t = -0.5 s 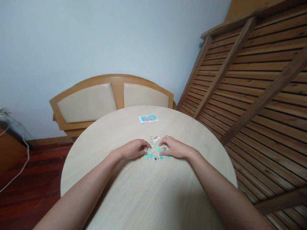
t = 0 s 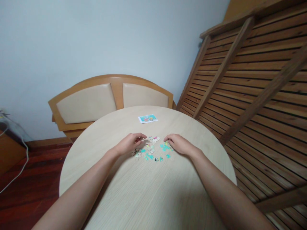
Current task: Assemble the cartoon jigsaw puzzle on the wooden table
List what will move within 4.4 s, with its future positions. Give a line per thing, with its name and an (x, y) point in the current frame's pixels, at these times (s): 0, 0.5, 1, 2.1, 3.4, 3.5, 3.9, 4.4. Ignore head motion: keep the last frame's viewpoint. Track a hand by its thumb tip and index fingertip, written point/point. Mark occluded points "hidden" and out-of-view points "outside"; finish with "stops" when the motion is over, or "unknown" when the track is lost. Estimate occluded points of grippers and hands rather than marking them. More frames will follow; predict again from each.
pile of small jigsaw puzzle pieces: (153, 149) (154, 151) (156, 150) (152, 150) (154, 150) (153, 151) (154, 153) (147, 152)
left hand: (143, 141)/(147, 140) (146, 153)/(148, 147) (148, 158)/(149, 156) (143, 143)/(145, 144) (149, 143)/(152, 140) (148, 143)/(151, 139) (152, 149)/(153, 148) (141, 156)/(142, 145)
right hand: (169, 142)/(163, 143) (164, 153)/(166, 144) (164, 152)/(161, 143) (158, 145)/(156, 138) (156, 143)/(154, 141) (154, 147)/(153, 144) (154, 147)/(154, 147) (152, 158)/(149, 144)

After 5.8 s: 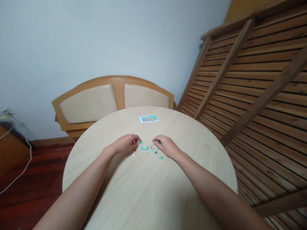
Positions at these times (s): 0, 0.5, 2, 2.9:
pile of small jigsaw puzzle pieces: (148, 150) (146, 149) (151, 143) (149, 143)
left hand: (137, 146)/(140, 143) (140, 150)/(140, 150) (146, 140)/(149, 139) (144, 137)/(145, 135)

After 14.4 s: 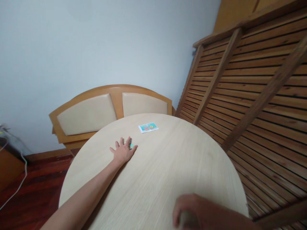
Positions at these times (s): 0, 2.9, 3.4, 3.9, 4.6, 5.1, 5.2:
right hand: outside/(176, 225) (155, 158)/(152, 154) (154, 158)/(152, 153) (152, 157)/(152, 147) (153, 153)/(154, 142) stops

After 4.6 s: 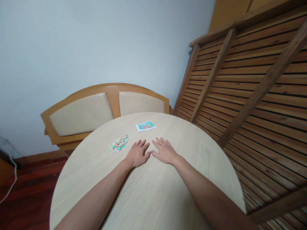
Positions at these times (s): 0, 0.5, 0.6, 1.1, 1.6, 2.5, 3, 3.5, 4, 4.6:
pile of small jigsaw puzzle pieces: (119, 144) (119, 144) (119, 144) (119, 144) (119, 144) (141, 148) (155, 150) (150, 154) (148, 155) (147, 156)
left hand: (151, 152)/(150, 143) (150, 152)/(149, 143) (150, 152)/(149, 144) (150, 152)/(149, 143) (140, 144)/(136, 137) (137, 141)/(137, 136) (156, 154)/(158, 143) (145, 150)/(151, 143) (144, 152)/(148, 145) (143, 149)/(145, 144)
right hand: (151, 151)/(152, 141) (150, 151)/(152, 141) (150, 152)/(152, 141) (150, 151)/(152, 141) (151, 152)/(152, 141) (151, 152)/(153, 141) (160, 148)/(153, 144) (155, 153)/(152, 149) (154, 151)/(153, 151) (154, 152)/(152, 152)

